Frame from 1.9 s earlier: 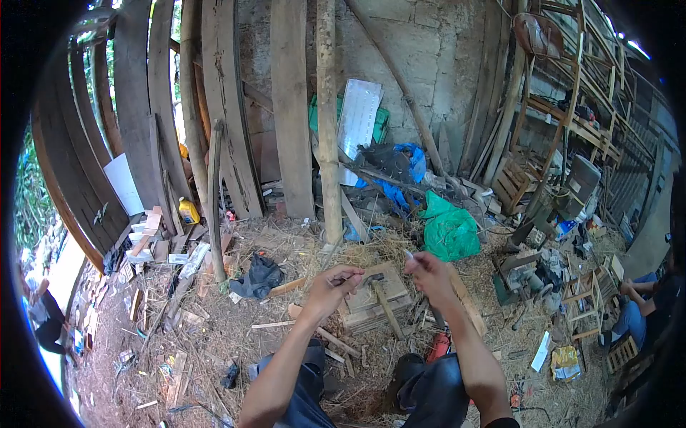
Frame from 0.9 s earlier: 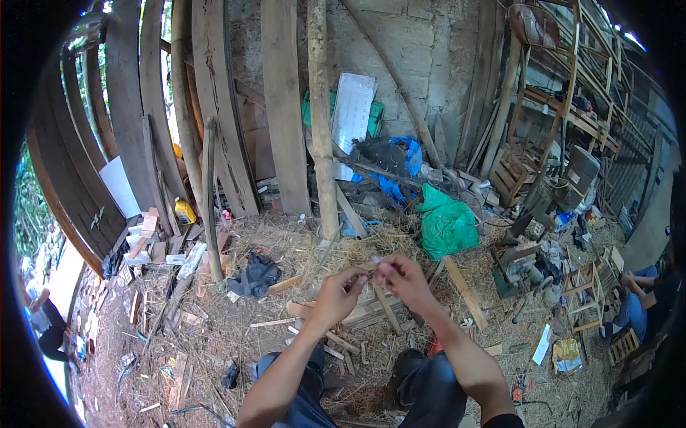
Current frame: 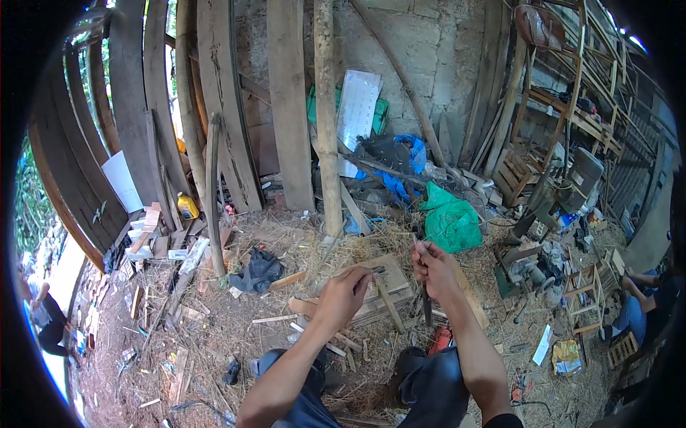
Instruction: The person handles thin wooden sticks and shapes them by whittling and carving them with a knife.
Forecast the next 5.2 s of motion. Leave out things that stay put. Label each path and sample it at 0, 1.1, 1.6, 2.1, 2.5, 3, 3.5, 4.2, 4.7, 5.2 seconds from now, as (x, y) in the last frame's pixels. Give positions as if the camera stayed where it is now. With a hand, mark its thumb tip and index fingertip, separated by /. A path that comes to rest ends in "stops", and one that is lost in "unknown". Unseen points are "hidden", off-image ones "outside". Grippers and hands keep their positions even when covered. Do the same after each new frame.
knife with dark handle: (422, 280) (416, 284) (419, 275) (415, 284) (403, 288) (453, 270) (403, 281) (400, 286) (409, 287) (434, 277)
thin wooden stick: (369, 274) (367, 273) (359, 269) (367, 272) (375, 270) (359, 275) (364, 263) (313, 247) (308, 243) (307, 252)
left hand: (369, 277)/(369, 272) (366, 277)/(365, 273) (359, 268)/(361, 267) (368, 275)/(370, 272) (369, 272)/(371, 268) (354, 278)/(355, 274) (365, 262)/(367, 258) (312, 237)/(317, 237) (309, 234)/(309, 233) (315, 250)/(310, 242)
right hand: (419, 245)/(415, 249) (401, 254)/(399, 255) (415, 245)/(410, 249) (410, 246)/(404, 246) (390, 260)/(387, 261) (454, 236)/(452, 240) (381, 262)/(384, 266) (381, 287)/(381, 284) (393, 288)/(393, 285) (418, 256)/(418, 254)

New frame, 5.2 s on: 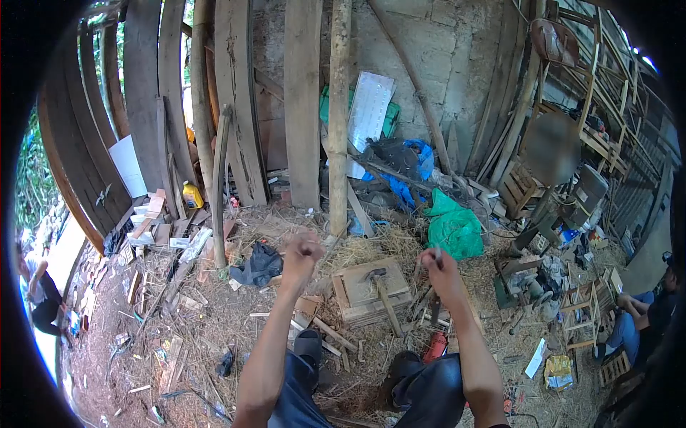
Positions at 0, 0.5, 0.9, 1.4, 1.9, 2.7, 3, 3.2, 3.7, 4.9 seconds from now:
knife with dark handle: (436, 282) (434, 276) (431, 277) (398, 286) (422, 283) (432, 279) (400, 292) (409, 293) (420, 287) (428, 275)
thin wooden stick: (313, 249) (370, 278) (362, 259) (373, 266) (378, 274) (368, 274) (375, 273) (381, 271) (389, 271) (380, 277)
left hand: (321, 248)/(316, 240) (370, 284)/(373, 283) (363, 259)/(368, 261) (375, 263)/(380, 261) (379, 274)/(382, 274) (370, 276)/(372, 277) (378, 275)/(379, 278) (382, 271)/(383, 273) (389, 273)/(388, 273) (381, 283)/(379, 274)
right hand: (422, 260)/(422, 258) (434, 246)/(442, 238) (432, 248)/(432, 248) (388, 262)/(384, 253) (412, 252)/(406, 251) (431, 246)/(424, 248) (389, 271)/(385, 272) (395, 265)/(392, 267) (407, 261)/(403, 257) (425, 246)/(419, 242)

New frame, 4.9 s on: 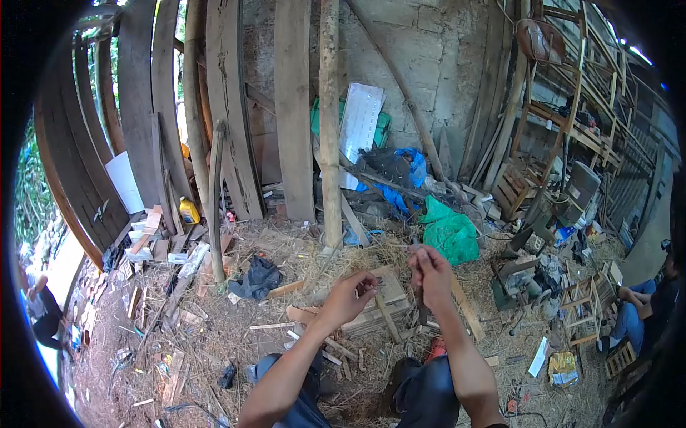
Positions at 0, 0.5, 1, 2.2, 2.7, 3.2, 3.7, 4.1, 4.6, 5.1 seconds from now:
knife with dark handle: (420, 280) (426, 284) (401, 293) (432, 286) (412, 298) (443, 282) (427, 278) (400, 295) stops
left hand: (374, 291)/(372, 282) (372, 285)/(370, 281) (374, 285)/(371, 283) (377, 288)/(373, 286) (377, 289)/(374, 287) (372, 291)/(368, 289) (373, 276)/(372, 275) (376, 284)/(375, 281) stops
right hand: (416, 253)/(410, 249) (426, 250)/(419, 250) (390, 271)/(385, 272) (418, 257)/(414, 260) (406, 265)/(401, 270) (445, 251)/(440, 254) (426, 253)/(424, 245) (390, 276)/(381, 271) (395, 273)/(390, 277) (392, 275)/(388, 279)

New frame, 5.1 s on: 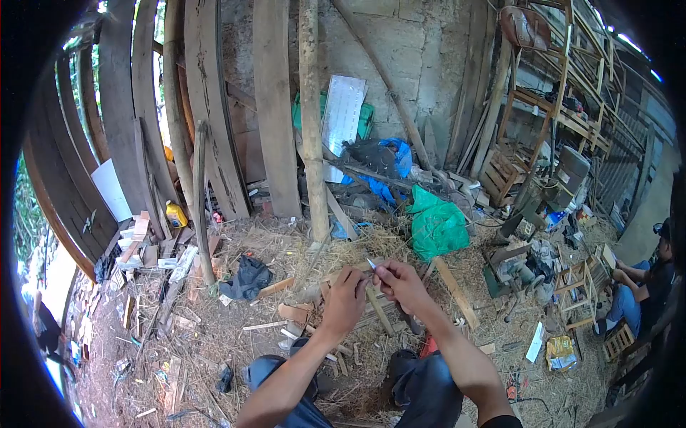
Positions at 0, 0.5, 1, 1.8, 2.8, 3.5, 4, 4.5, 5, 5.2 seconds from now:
knife with dark handle: (391, 291) (396, 291) (425, 282) (387, 285) (398, 288) (414, 285) (416, 283) (435, 280) (425, 279) (419, 279)
thin wooden stick: (367, 278) (366, 279) (352, 277) (349, 277) (357, 278) (361, 279) (361, 279) (349, 284) (340, 275) (342, 282)
left hand: (366, 281)/(364, 278) (366, 283)/(363, 281) (352, 280)/(348, 279) (349, 279)/(348, 279) (357, 280)/(355, 277) (363, 281)/(359, 278) (358, 283)/(357, 280) (348, 286)/(344, 283) (340, 277)/(337, 274) (342, 287)/(340, 281)
right hand: (379, 269)/(375, 273) (382, 267)/(377, 272) (424, 247)/(418, 243) (373, 263)/(365, 260) (384, 262)/(376, 265) (397, 257)/(392, 260) (408, 248)/(400, 249) (436, 240)/(427, 240) (425, 241)/(417, 241) (418, 245)/(412, 243)

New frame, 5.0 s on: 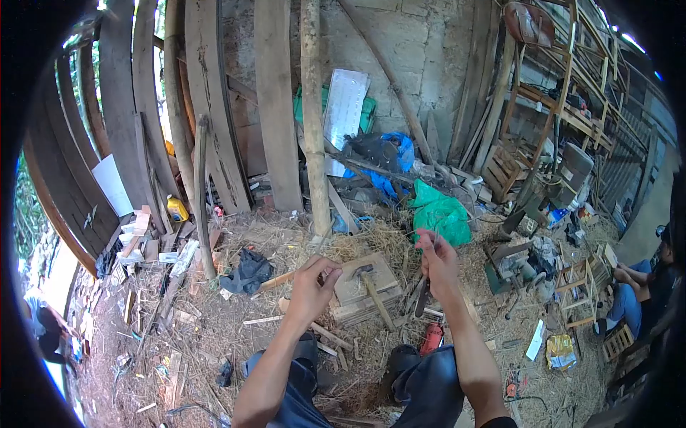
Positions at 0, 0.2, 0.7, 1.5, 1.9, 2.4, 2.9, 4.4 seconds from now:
knife with dark handle: (427, 274) (420, 275) (402, 281) (398, 284) (406, 283) (399, 288) (403, 288) (418, 271)
thin wooden stick: (340, 270) (342, 276) (365, 270) (365, 274) (366, 278) (366, 277) (372, 275) (359, 274)
left hand: (339, 272)/(337, 268) (342, 281)/(340, 276) (366, 273)/(363, 271) (364, 278)/(365, 278) (365, 280)/(367, 282) (365, 279)/(366, 279) (370, 278)/(372, 279) (360, 277)/(357, 273)
right hand: (426, 236)/(419, 235) (420, 239)/(414, 238) (395, 247)/(385, 246) (388, 256)/(379, 255) (395, 253)/(389, 256) (385, 261)/(382, 265) (388, 261)/(383, 260) (420, 238)/(411, 239)

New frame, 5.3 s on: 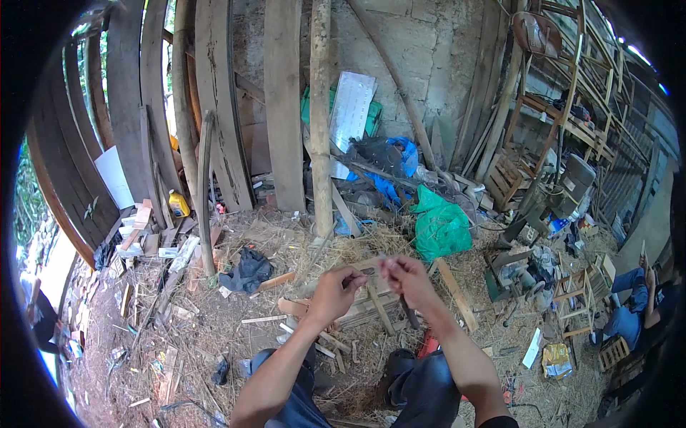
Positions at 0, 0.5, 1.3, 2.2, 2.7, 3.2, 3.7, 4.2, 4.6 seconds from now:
knife with dark handle: (399, 291) (390, 295) (410, 289) (416, 275) (403, 281) (395, 294) (405, 293) (404, 290) (427, 283)
thin wooden stick: (363, 278) (363, 274) (364, 274) (313, 268) (316, 259) (350, 252) (381, 278) (376, 280) (369, 282)
left hand: (363, 280)/(362, 277) (360, 278)/(360, 275) (356, 277)/(355, 274) (312, 271)/(311, 266) (319, 262)/(316, 261) (345, 252)/(349, 251) (378, 282)/(376, 280) (373, 282)/(371, 282) (369, 283)/(368, 283)
right hand: (389, 261)/(382, 267) (380, 267)/(374, 269) (395, 261)/(391, 266) (402, 272)/(404, 265) (390, 276)/(392, 268) (383, 270)/(373, 265) (395, 274)/(393, 272) (396, 269)/(393, 267) (423, 251)/(420, 251)

